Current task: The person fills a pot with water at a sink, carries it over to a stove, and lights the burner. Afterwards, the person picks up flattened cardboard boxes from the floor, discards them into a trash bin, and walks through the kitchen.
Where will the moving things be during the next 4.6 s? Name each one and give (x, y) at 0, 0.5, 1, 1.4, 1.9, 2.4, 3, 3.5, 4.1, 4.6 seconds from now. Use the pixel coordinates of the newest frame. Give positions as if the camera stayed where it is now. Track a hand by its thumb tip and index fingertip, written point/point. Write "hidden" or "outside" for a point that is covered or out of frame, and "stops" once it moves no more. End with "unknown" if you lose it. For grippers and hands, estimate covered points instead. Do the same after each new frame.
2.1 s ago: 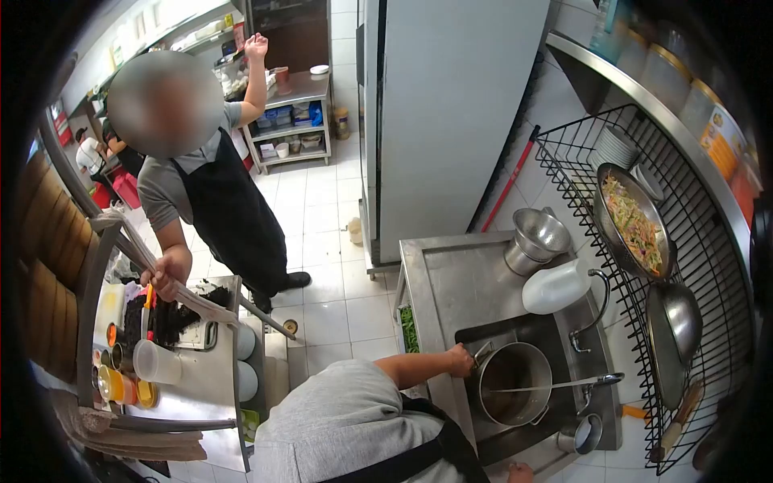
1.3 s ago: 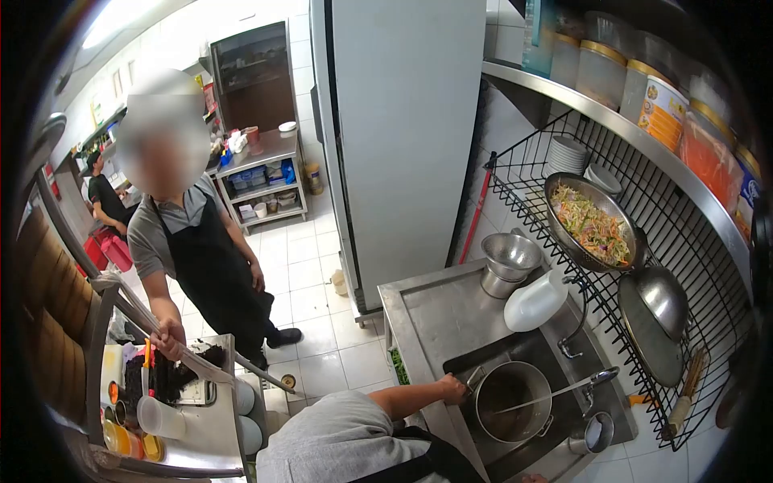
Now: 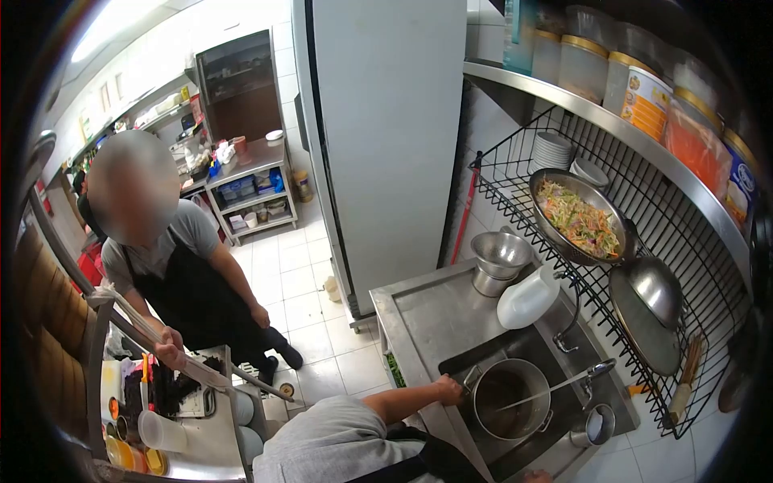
right hand: (527, 474)/(530, 475) (525, 474)/(533, 474) (526, 476)/(536, 473) (526, 473)/(532, 474) outside unknown

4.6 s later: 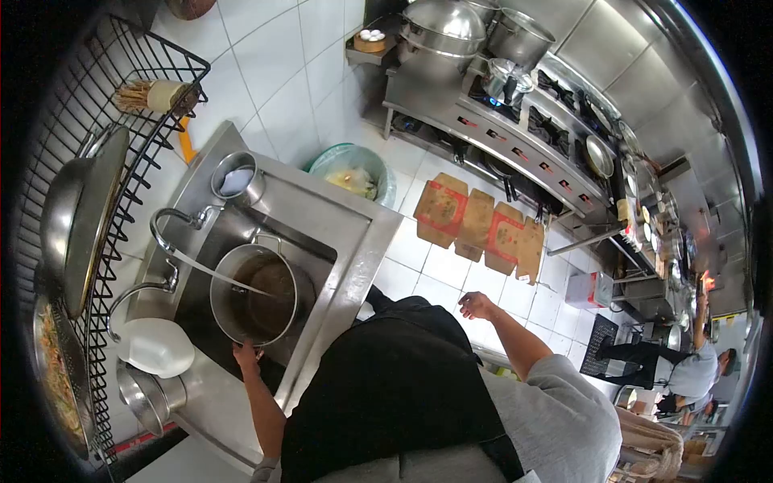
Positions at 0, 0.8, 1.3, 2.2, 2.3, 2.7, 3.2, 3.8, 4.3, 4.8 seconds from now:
right hand: (466, 307)/(460, 304) (461, 301)/(456, 302) (453, 297)/(452, 299) (452, 288)/(450, 288) (453, 289)/(451, 288) (453, 291)/(451, 288) (454, 296)/(449, 292) (454, 297)/(450, 294) (452, 291)/(450, 291) (451, 291)/(448, 291)

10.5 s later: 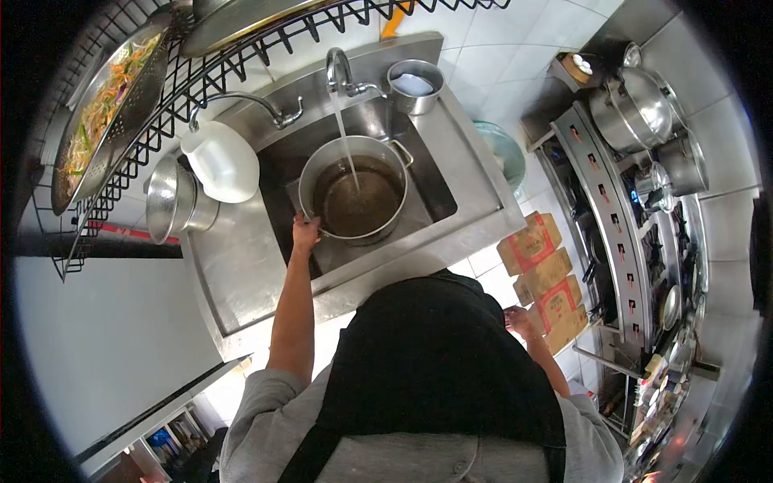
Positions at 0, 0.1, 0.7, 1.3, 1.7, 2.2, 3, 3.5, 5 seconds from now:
left hand: (318, 218)/(311, 211) (318, 218)/(310, 212) (319, 219)/(308, 210) (319, 219)/(309, 212) (316, 218)/(305, 214) (318, 219)/(308, 214) (299, 188)/(286, 181) (304, 105)/(296, 101) (315, 149)/(314, 115)
right hand: (506, 312)/(502, 311) (506, 311)/(502, 311) (504, 313)/(500, 313) (501, 315)/(498, 315) (503, 314)/(499, 312) (499, 318)/(495, 317) (504, 316)/(499, 315) (501, 322)/(499, 319) (492, 321)/(491, 320)

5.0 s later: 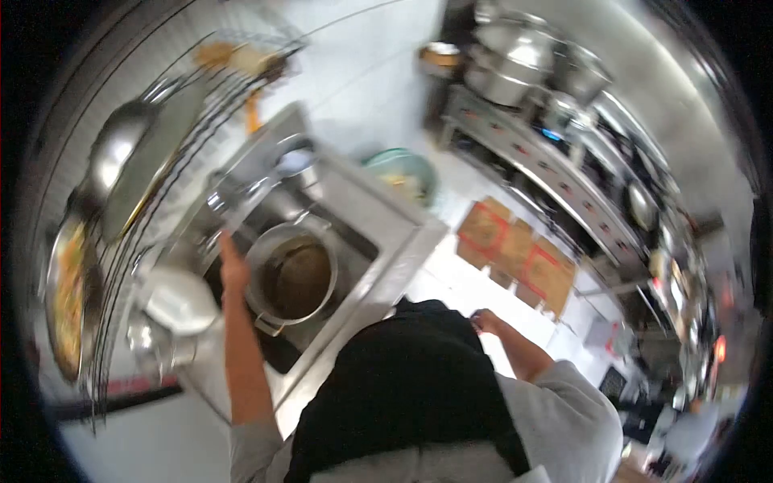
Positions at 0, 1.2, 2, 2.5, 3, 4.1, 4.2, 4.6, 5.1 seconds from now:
curved chrome faucet spout: (161, 246) (161, 246) (161, 246) (161, 246) (161, 246) (162, 243) (165, 242) (171, 246) (181, 226)
left hand: (241, 258)/(226, 231) (241, 261)/(222, 234) (255, 279)/(234, 265) (259, 300)/(256, 294) (245, 299)/(242, 295) (139, 274)/(130, 270) (142, 272)/(136, 266) (168, 253)/(157, 244) (182, 236)/(173, 221)

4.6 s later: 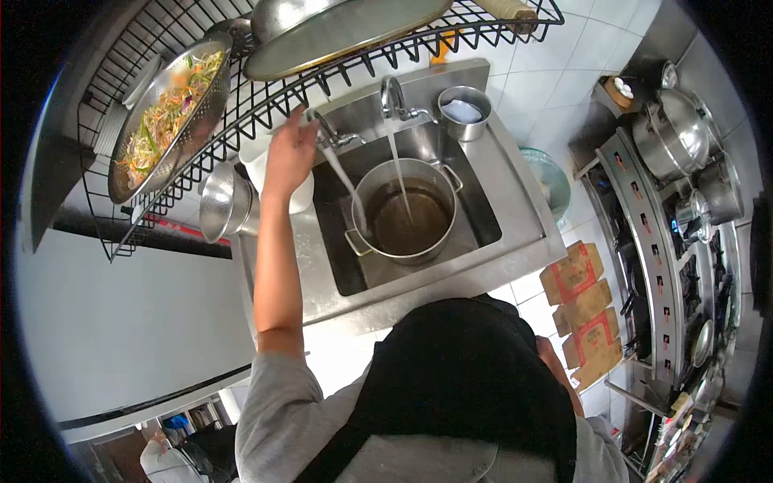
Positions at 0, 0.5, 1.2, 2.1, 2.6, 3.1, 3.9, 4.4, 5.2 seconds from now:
curved chrome faucet spout: (318, 120) (336, 106) (336, 119) stops
left hand: (313, 124)/(304, 109) (336, 116)/(333, 97) (461, 281)/(463, 273) (578, 276)/(589, 268) (577, 259)/(580, 245) (573, 259)/(578, 246) stops
right hand: (529, 343)/(528, 341) (528, 341)/(527, 339) (528, 357)/(526, 356) (516, 403)/(516, 403) (536, 412)/(533, 414) (546, 430)/(542, 428) (548, 434)/(546, 431) (543, 438)/(541, 438) (546, 429)/(541, 428)

